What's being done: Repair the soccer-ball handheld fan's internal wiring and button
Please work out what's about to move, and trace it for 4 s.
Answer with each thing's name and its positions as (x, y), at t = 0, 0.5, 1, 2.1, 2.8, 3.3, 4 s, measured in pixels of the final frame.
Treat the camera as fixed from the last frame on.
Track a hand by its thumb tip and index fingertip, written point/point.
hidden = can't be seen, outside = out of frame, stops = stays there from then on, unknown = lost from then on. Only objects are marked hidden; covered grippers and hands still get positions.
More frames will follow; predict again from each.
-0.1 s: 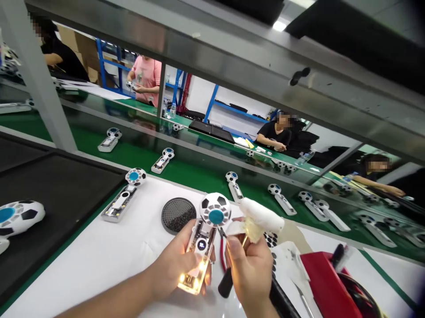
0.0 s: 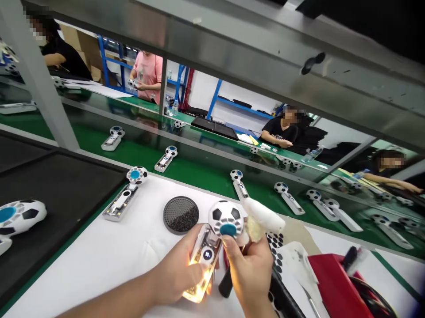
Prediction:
soccer-ball handheld fan: (211, 248) (214, 253) (207, 236) (202, 231) (202, 237) stops
hammer with white padded head: (245, 247) (235, 248) (228, 252) (220, 254) stops
left hand: (212, 265)/(215, 241) (219, 274)/(224, 250) (214, 265)/(217, 239) (208, 256)/(210, 234) (207, 250)/(210, 237) (207, 252)/(209, 238) (206, 249)/(208, 232)
right hand: (226, 232)/(237, 224) (236, 222)/(227, 237) (228, 223)/(223, 238) (218, 229)/(212, 243) stops

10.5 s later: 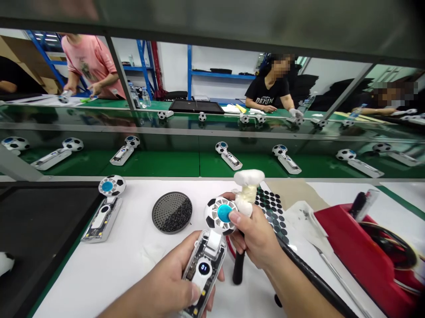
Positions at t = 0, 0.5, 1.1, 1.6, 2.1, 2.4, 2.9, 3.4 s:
soccer-ball handheld fan: (210, 253) (211, 253) (211, 253) (213, 254) (210, 251) (205, 239) (136, 144) hidden
hammer with white padded head: (244, 221) (246, 221) (246, 220) (247, 220) (248, 221) (252, 230) (233, 230) (228, 227)
left hand: (208, 293)/(217, 254) (209, 292)/(220, 251) (212, 296)/(220, 252) (212, 306)/(223, 250) (215, 275)/(215, 257) (217, 266)/(208, 230) (147, 145)/(140, 145) unknown
right hand: (228, 210)/(221, 200) (230, 221)/(227, 198) (230, 220)/(227, 200) (231, 217)/(229, 199) (226, 220)/(230, 197) (221, 221)/(227, 197) (217, 200)/(217, 206) (211, 211)/(212, 212)

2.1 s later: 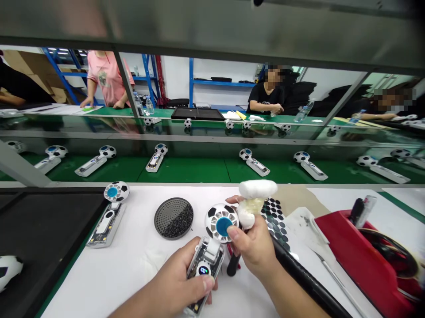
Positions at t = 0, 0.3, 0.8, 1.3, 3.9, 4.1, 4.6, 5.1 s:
soccer-ball handheld fan: (210, 257) (206, 245) (141, 153) hidden hidden hidden hidden hidden
soccer-ball handheld fan: (109, 213) (109, 213) (109, 213) (109, 213) outside outside (164, 222) (183, 239)
hammer with white padded head: (245, 227) (250, 235) (234, 237) (228, 233) (220, 264) stops
thin metal pry tool: hidden (222, 254) (222, 254) (222, 254) (239, 284) (209, 317) (213, 234) (238, 255)
small black round display cover: (109, 215) (109, 215) hidden hidden outside outside (165, 228) (185, 249)
left hand: (215, 280)/(216, 263) (217, 272)/(209, 236) (150, 153)/(144, 153) unknown
right hand: (226, 226)/(229, 203) (221, 227)/(227, 203) (218, 206)/(218, 212) (212, 217)/(213, 218) (218, 270)/(220, 273) (211, 297)/(195, 311) (202, 238)/(200, 249) (219, 257)/(209, 244)

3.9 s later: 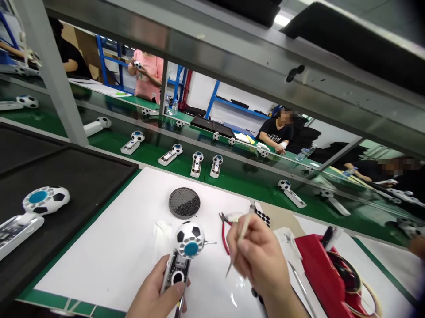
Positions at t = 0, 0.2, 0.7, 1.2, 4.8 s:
soccer-ball handheld fan: (181, 268) (197, 278) (187, 197) (197, 213) (196, 217)
thin metal pry tool: (240, 240) (229, 239) (221, 216) (242, 226) hidden
small black round display cover: (178, 277) (191, 302) (190, 200) (199, 216) (199, 214)
left hand: (191, 279)/(188, 272) (196, 311)/(200, 277) (193, 206)/(191, 199) (201, 225)/(199, 217) (200, 224)/(202, 222)
right hand: (227, 232)/(226, 236) (229, 234)/(218, 239) (212, 217)/(208, 224) (224, 229)/(221, 217) unknown

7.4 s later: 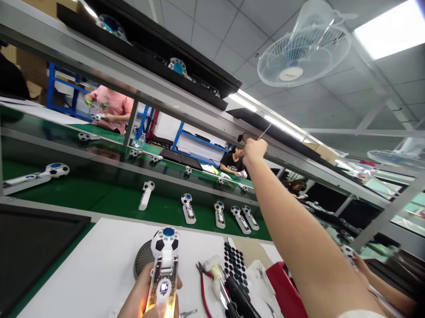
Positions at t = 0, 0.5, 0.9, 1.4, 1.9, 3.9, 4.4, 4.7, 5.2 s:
soccer-ball handheld fan: (169, 295) (179, 306) outside hidden hidden hidden hidden outside outside
small black round display cover: (246, 138) (240, 147) hidden hidden hidden hidden hidden hidden hidden
right hand: (249, 132)/(247, 136) outside/(202, 312) unknown

